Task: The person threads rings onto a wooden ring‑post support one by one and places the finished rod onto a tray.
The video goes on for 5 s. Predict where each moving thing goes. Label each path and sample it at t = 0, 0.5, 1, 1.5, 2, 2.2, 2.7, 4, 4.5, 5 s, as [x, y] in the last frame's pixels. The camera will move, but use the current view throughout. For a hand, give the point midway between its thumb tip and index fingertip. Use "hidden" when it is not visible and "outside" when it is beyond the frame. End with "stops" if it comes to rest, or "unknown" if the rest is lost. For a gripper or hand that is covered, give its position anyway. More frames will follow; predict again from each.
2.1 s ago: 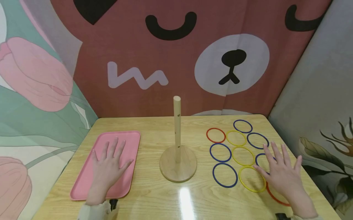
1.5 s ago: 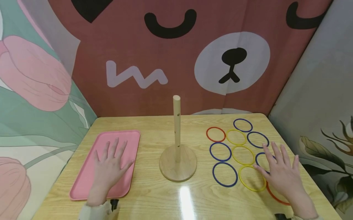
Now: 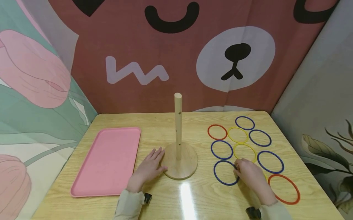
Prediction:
blue plastic ring: [226, 173] [225, 174] [224, 175] [222, 174] [221, 169] [220, 168] [218, 158] [204, 108] [190, 98] [181, 106]
right hand: [236, 170] [237, 170] [235, 171] [233, 168] [232, 165] [232, 163] [231, 153] [220, 103] [207, 94] [197, 102]

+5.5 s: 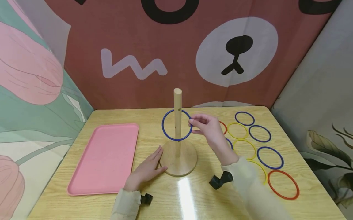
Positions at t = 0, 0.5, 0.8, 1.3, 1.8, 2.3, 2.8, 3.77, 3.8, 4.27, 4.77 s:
blue plastic ring: [177, 125] [176, 146] [177, 152] [180, 155] stops
blue plastic ring: [222, 145] [222, 145] [222, 145] [222, 145] [222, 145] [222, 145] [222, 145] [219, 147] [219, 147] [215, 149] [211, 147]
right hand: [192, 120] [187, 140] [188, 146] [189, 149] [189, 148] [200, 142] [220, 138] [229, 142] [229, 143] [224, 143] [221, 141]

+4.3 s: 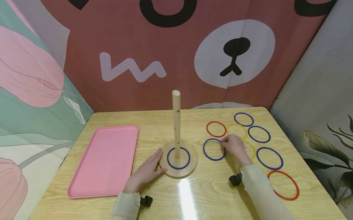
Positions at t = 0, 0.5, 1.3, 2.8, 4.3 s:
blue plastic ring: [215, 150] [211, 148] [208, 126] [185, 97] [179, 151]
right hand: [223, 144] [220, 142] [221, 121] [202, 93] [189, 145]

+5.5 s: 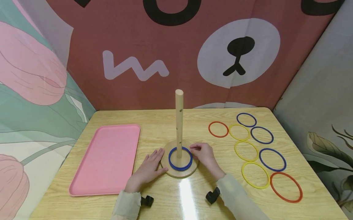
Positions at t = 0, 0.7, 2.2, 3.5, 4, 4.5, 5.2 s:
red plastic ring: [218, 129] [218, 129] [211, 133] [208, 126] [202, 108] [203, 90] [187, 94]
right hand: [192, 150] [215, 130] [221, 131] [219, 122] [215, 105] [218, 89] [205, 92]

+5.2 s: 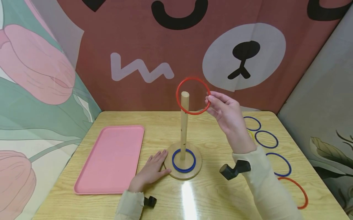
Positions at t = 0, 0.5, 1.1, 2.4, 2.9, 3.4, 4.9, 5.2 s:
red plastic ring: [194, 96] [186, 113] [182, 137] [186, 158] stops
right hand: [211, 94] [202, 110] [195, 133] [195, 153] [194, 154] [201, 150] [247, 140] [255, 142]

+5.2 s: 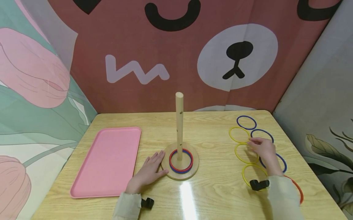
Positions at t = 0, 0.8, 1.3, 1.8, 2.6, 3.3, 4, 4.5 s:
yellow plastic ring: [247, 153] [247, 154] [242, 154] [241, 154] [237, 147] [232, 124] [215, 104] [195, 100]
right hand: [251, 141] [258, 150] [254, 151] [252, 149] [249, 142] [244, 120] [229, 99] [210, 94]

